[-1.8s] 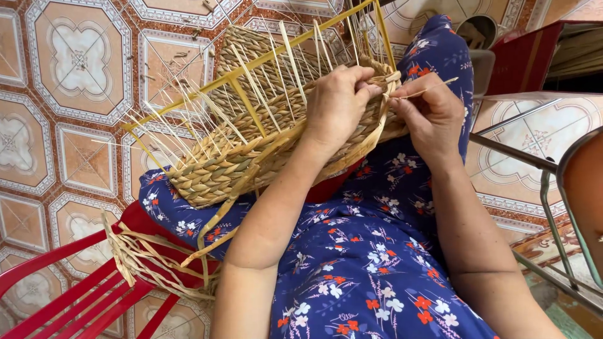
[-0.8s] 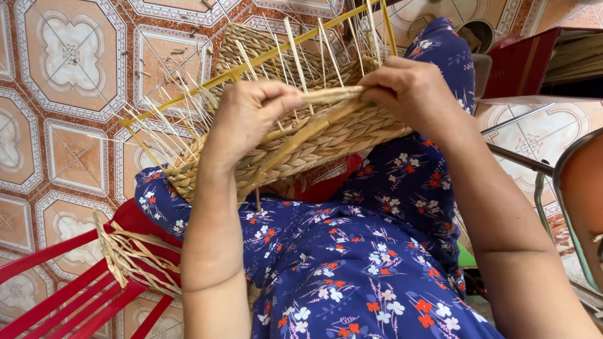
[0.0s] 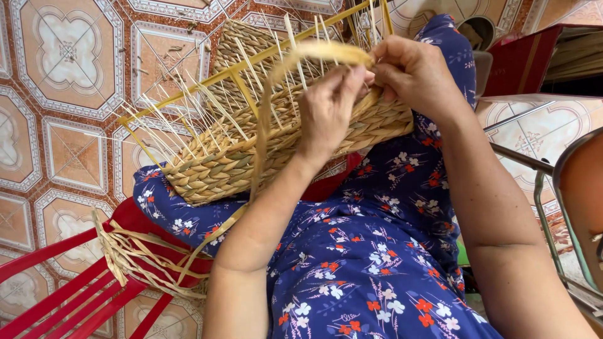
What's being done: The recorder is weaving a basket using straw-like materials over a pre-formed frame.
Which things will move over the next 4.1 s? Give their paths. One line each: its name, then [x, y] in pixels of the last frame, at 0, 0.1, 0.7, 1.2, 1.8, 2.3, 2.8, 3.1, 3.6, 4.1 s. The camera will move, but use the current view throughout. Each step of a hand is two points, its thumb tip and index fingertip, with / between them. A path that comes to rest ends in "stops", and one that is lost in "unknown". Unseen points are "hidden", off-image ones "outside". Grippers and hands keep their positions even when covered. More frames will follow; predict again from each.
straw weaving strands: [316, 52] [329, 104] [329, 99] [264, 121] [293, 73] [272, 102] [304, 129] [294, 133] [312, 142] [230, 128]
left hand: [358, 75]/[363, 74] [362, 99]/[361, 78] [317, 106]/[307, 103] [333, 87]/[334, 81] [340, 72]/[352, 71] [338, 107]/[301, 57] [277, 149]/[273, 158] [256, 153]/[234, 134] [294, 177]/[299, 156] [150, 202]/[144, 179]
right hand: [372, 65]/[369, 62] [369, 68]/[364, 68] [365, 73]/[368, 66] [356, 98]/[349, 77] [364, 75]/[359, 68] [350, 80]/[345, 76] [348, 78]/[356, 72] [350, 75]/[354, 66] [354, 108]/[339, 79] [346, 104]/[340, 90]

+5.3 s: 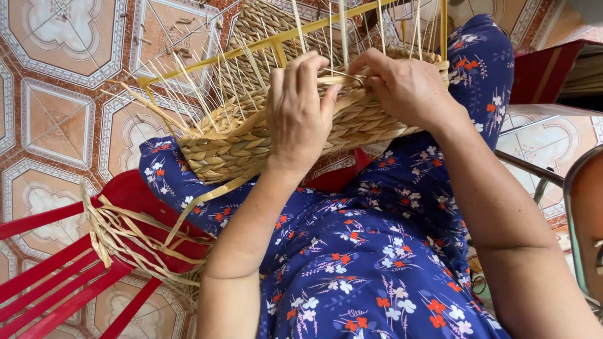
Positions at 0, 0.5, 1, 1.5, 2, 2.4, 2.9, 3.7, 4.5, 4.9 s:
straw weaving strands: [334, 83] [338, 111] [263, 120] [294, 78] [278, 50] [234, 120] [255, 121] [280, 95] [269, 27] [263, 28]
left hand: [342, 83]/[321, 56] [329, 115]/[318, 105] [325, 99]/[332, 92] [345, 109]/[338, 101] [334, 67]/[347, 73] [317, 108]/[302, 96] [331, 119]/[323, 103] [274, 128]/[269, 108] [328, 67]/[328, 63] [330, 76]/[340, 72]
right hand: [367, 80]/[358, 69] [363, 72]/[373, 67] [368, 72]/[365, 64] [356, 83]/[358, 75] [357, 73]/[355, 72] [355, 87]/[348, 76] [348, 78]/[353, 72] [338, 93]/[340, 85] [344, 77]/[340, 78] [332, 80]/[328, 75]

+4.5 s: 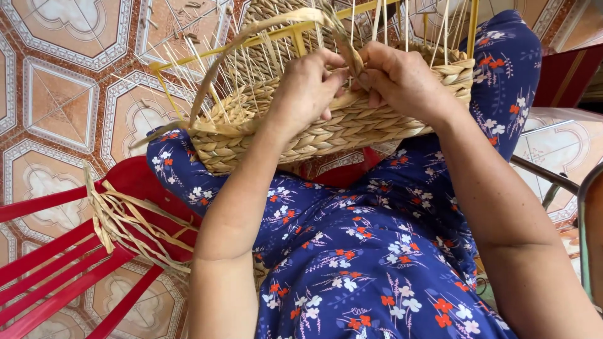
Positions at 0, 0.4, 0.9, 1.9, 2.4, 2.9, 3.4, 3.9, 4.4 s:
straw weaving strands: [287, 17] [282, 17] [271, 90] [336, 123] [322, 114] [319, 103] [315, 102] [318, 102] [311, 104]
left hand: [345, 62]/[345, 58] [349, 72]/[359, 68] [326, 108]/[321, 104] [323, 160]/[316, 106] unknown
right hand: [362, 74]/[357, 74] [349, 76]/[344, 70] [353, 80]/[357, 74] [370, 60]/[365, 56] [376, 71]/[369, 60] [358, 75]/[355, 68] [359, 71]/[355, 64] [358, 72]/[354, 64] [356, 76]/[354, 67]

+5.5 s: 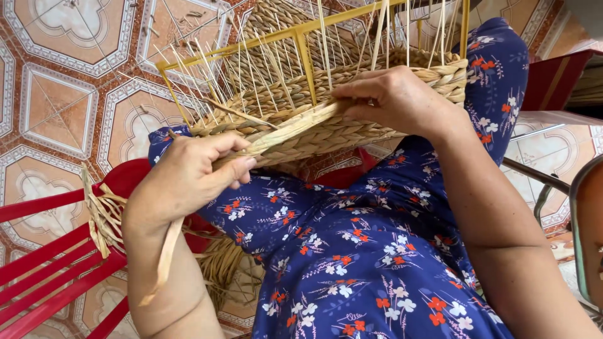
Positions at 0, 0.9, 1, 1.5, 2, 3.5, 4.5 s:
woven straw basket on yellow frame: [318, 94] [323, 93] [324, 93] [326, 92] [322, 93] [332, 91] [322, 91]
straw weaving strands: [283, 132] [307, 53] [332, 21] [255, 85] [299, 112] [322, 45] [291, 107]
left hand: [256, 165]/[257, 164] [331, 69]/[333, 65] [332, 68]/[334, 72] [310, 105]/[306, 82] [282, 127]/[268, 124] [306, 76]/[309, 47] [262, 99]/[272, 96]
right hand: [348, 114]/[333, 91] [350, 80]/[348, 72] [347, 77]/[344, 79] [341, 87]/[337, 79] [339, 79]/[341, 75] [327, 83]/[331, 82] [480, 60]/[473, 58]

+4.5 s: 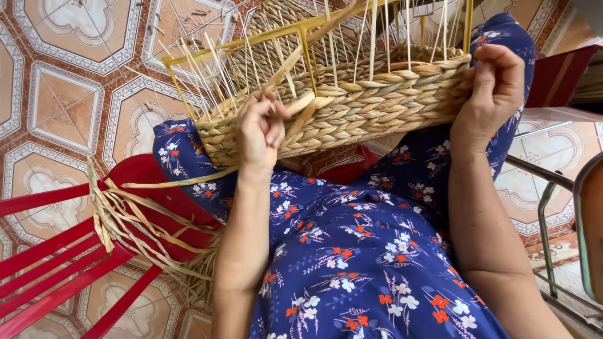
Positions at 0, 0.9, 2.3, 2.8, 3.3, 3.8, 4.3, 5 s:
woven straw basket on yellow frame: [325, 89] [319, 95] [341, 88] [342, 86] [334, 85] [341, 78] stops
straw weaving strands: [294, 105] [289, 119] [289, 130] [257, 137] [291, 102] [277, 32] [287, 96] [290, 105]
left hand: [265, 97]/[275, 94] [252, 118]/[263, 115] [248, 158]/[227, 138] [330, 129]/[313, 109] [283, 115]/[273, 109] [311, 61]/[317, 68] [286, 102]/[263, 87] [286, 101]/[287, 94]
right hand: [485, 59]/[478, 57] [454, 62]/[462, 42] [481, 32]/[482, 27] [398, 57]/[390, 48] [315, 96]/[311, 83] [334, 71]/[328, 70] [314, 82]/[313, 75] [302, 99]/[300, 91]

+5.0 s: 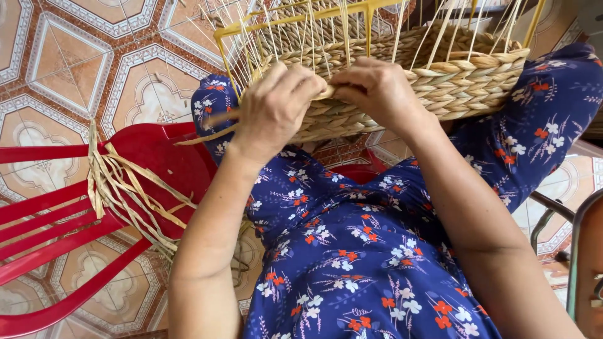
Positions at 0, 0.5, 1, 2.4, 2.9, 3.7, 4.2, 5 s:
straw weaving strands: [322, 91] [318, 28] [272, 70] [294, 28] [299, 99] [287, 120] [286, 58] [289, 94]
left hand: [319, 86]/[322, 79] [335, 50]/[332, 48] [319, 98]/[319, 74] [320, 56]/[324, 67] [288, 102]/[274, 95] [275, 124]/[264, 130] [289, 104]/[283, 103] [281, 97]/[267, 82]
right hand: [335, 87]/[335, 79] [349, 68]/[348, 59] [338, 71]/[337, 72] [340, 68]/[339, 66] [328, 76]/[330, 70] [310, 110]/[301, 98] [314, 80]/[319, 76] [311, 82]/[306, 80]

